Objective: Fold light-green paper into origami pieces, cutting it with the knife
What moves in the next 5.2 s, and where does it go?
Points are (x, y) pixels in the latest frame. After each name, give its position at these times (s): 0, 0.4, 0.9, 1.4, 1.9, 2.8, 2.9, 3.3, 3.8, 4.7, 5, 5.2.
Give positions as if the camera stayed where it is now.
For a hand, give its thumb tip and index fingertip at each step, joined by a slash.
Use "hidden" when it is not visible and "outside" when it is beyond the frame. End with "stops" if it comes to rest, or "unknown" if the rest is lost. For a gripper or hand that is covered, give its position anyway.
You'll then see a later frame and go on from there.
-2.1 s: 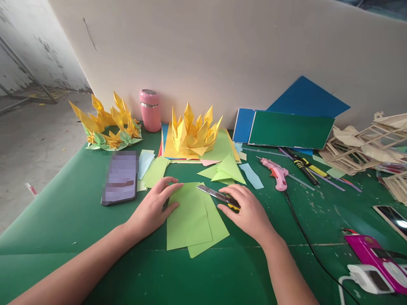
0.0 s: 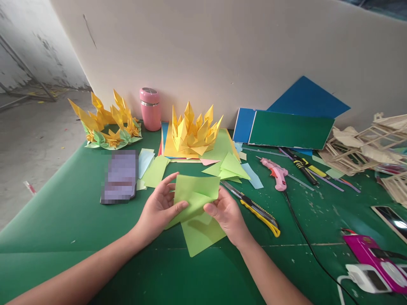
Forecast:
light-green paper sheet: (194, 197) (205, 194) (206, 195) (206, 193) (205, 193) (205, 192) (203, 192) (200, 187) (200, 185) (198, 182) stops
left hand: (189, 201)/(180, 174) (193, 204)/(187, 208) (190, 204)/(185, 211) (191, 207)/(187, 203) (189, 204)/(191, 203) (189, 204)/(195, 198) (188, 202)/(192, 196) (186, 199)/(188, 189) (191, 206)/(193, 186) (191, 204)/(191, 184) stops
right hand: (204, 205)/(205, 186) (203, 201)/(203, 195) (203, 199)/(203, 195) (204, 197)/(203, 193) (203, 197)/(204, 198) (203, 197)/(205, 196) (206, 195)/(207, 193) (195, 207)/(205, 203) (194, 205)/(211, 204) (188, 211)/(207, 206) stops

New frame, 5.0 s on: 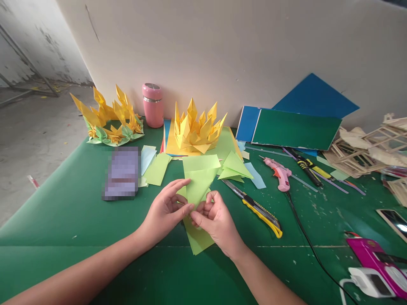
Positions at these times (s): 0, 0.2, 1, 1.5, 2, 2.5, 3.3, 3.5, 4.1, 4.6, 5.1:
light-green paper sheet: (200, 180) (198, 180) (197, 179) (202, 180) (205, 187) (205, 189) (198, 211) (197, 210) (194, 213) (193, 212) (193, 205)
left hand: (194, 204)/(193, 182) (194, 202)/(192, 180) (192, 202)/(188, 181) (192, 205)/(192, 183) (192, 209)/(195, 189) (186, 211)/(193, 193) (173, 193)/(183, 200) (173, 194)/(182, 199) (173, 202)/(192, 196) (172, 205)/(195, 202) (182, 194)/(189, 198)
right hand: (189, 209)/(209, 205) (190, 210)/(208, 205) (187, 216)/(206, 209) (193, 209)/(210, 206) (208, 196)/(223, 196) (229, 185)/(241, 184) (225, 217)/(203, 218) (224, 219)/(202, 220) (217, 219)/(196, 227) (209, 222)/(204, 230) (206, 207)/(215, 218)

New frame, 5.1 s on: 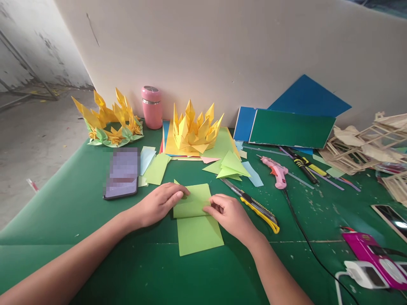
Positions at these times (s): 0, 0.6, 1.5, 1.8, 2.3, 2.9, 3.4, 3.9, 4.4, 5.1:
left hand: (181, 193)/(189, 196) (187, 203)/(193, 202) (187, 204)/(193, 207) stops
right hand: (205, 206)/(214, 216) (205, 205)/(210, 210) (208, 207)/(210, 200) (211, 209)/(214, 207) (211, 210)/(218, 211) (209, 211)/(215, 210) (207, 211)/(213, 210) (203, 212)/(209, 208) (201, 213)/(205, 205) (191, 213)/(192, 202)

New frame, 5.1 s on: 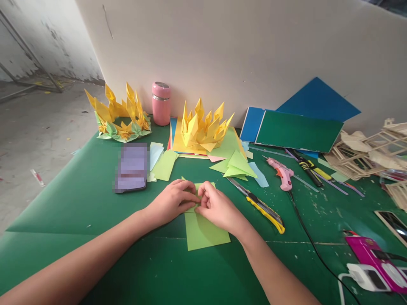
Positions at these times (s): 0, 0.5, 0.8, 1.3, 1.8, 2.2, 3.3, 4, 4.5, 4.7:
yellow and black utility knife: (259, 205) (259, 205) (259, 205) (259, 205) (252, 197) (244, 199) (249, 208) (248, 210) (239, 211) (238, 212)
left hand: (196, 202)/(200, 205) (193, 201)/(196, 205) (189, 201)/(189, 206) (190, 202)/(188, 205) (191, 207)/(195, 194) (189, 203)/(195, 202) (191, 198)/(195, 199) stops
right hand: (198, 209)/(199, 198) (194, 210)/(198, 198) (190, 210)/(196, 196) (189, 200)/(200, 191) (241, 193)/(240, 190) (234, 196)/(228, 192) (224, 204)/(215, 207) (222, 207)/(213, 209) (217, 207)/(207, 208) (217, 208)/(207, 209)

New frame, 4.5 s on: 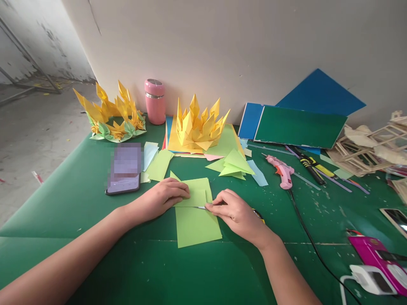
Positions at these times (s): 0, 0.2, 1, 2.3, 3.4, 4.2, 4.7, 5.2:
yellow and black utility knife: (235, 213) (234, 213) (227, 215) (219, 216) (216, 218) (242, 208) stops
left hand: (184, 197)/(191, 200) (184, 197)/(191, 200) (177, 193)/(188, 202) (174, 195)/(188, 202) (178, 201)/(189, 199) (179, 208)/(189, 189) (176, 196)/(185, 191) (185, 199)/(186, 194)
right hand: (213, 209)/(203, 210) (213, 209)/(203, 210) (207, 210)/(197, 212) (201, 210)/(192, 213) (208, 215)/(196, 216) (194, 208)/(189, 194) (200, 202)/(195, 206) (205, 202)/(192, 204)

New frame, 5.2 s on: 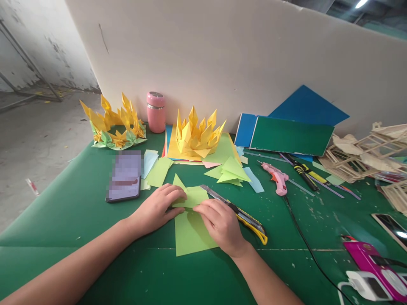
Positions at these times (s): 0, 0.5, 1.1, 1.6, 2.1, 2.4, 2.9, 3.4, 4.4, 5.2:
yellow and black utility knife: (240, 214) (240, 214) (240, 214) (233, 203) (243, 214) stops
light-green paper sheet: (191, 197) (196, 202) (220, 174) stops
light-green paper strip: hidden (187, 196) (160, 168) (159, 172) stops
light-green paper sheet: (192, 230) (192, 230) (192, 230) (197, 219) (195, 220) (192, 216) (190, 215) (188, 212) (185, 210) (184, 205)
light-green paper sheet: hidden hidden hidden hidden hidden hidden (189, 239) (189, 229) (187, 236) (187, 236)
left hand: (184, 206)/(185, 201) (180, 203)/(182, 211) (164, 182)/(169, 183) (185, 205)/(185, 191) (184, 205)/(186, 187) (181, 200)/(184, 187) (184, 225)/(193, 202) (183, 220)/(198, 213) (176, 219)/(174, 220) (175, 205)/(180, 184)
right hand: (204, 208)/(192, 210) (217, 201)/(207, 198) (237, 189)/(237, 178) (228, 200)/(223, 195) (198, 228)/(195, 200) (197, 239)/(192, 205) (196, 251)/(187, 218) (197, 239)/(190, 234) (178, 224)/(180, 222) (187, 226)/(184, 230)

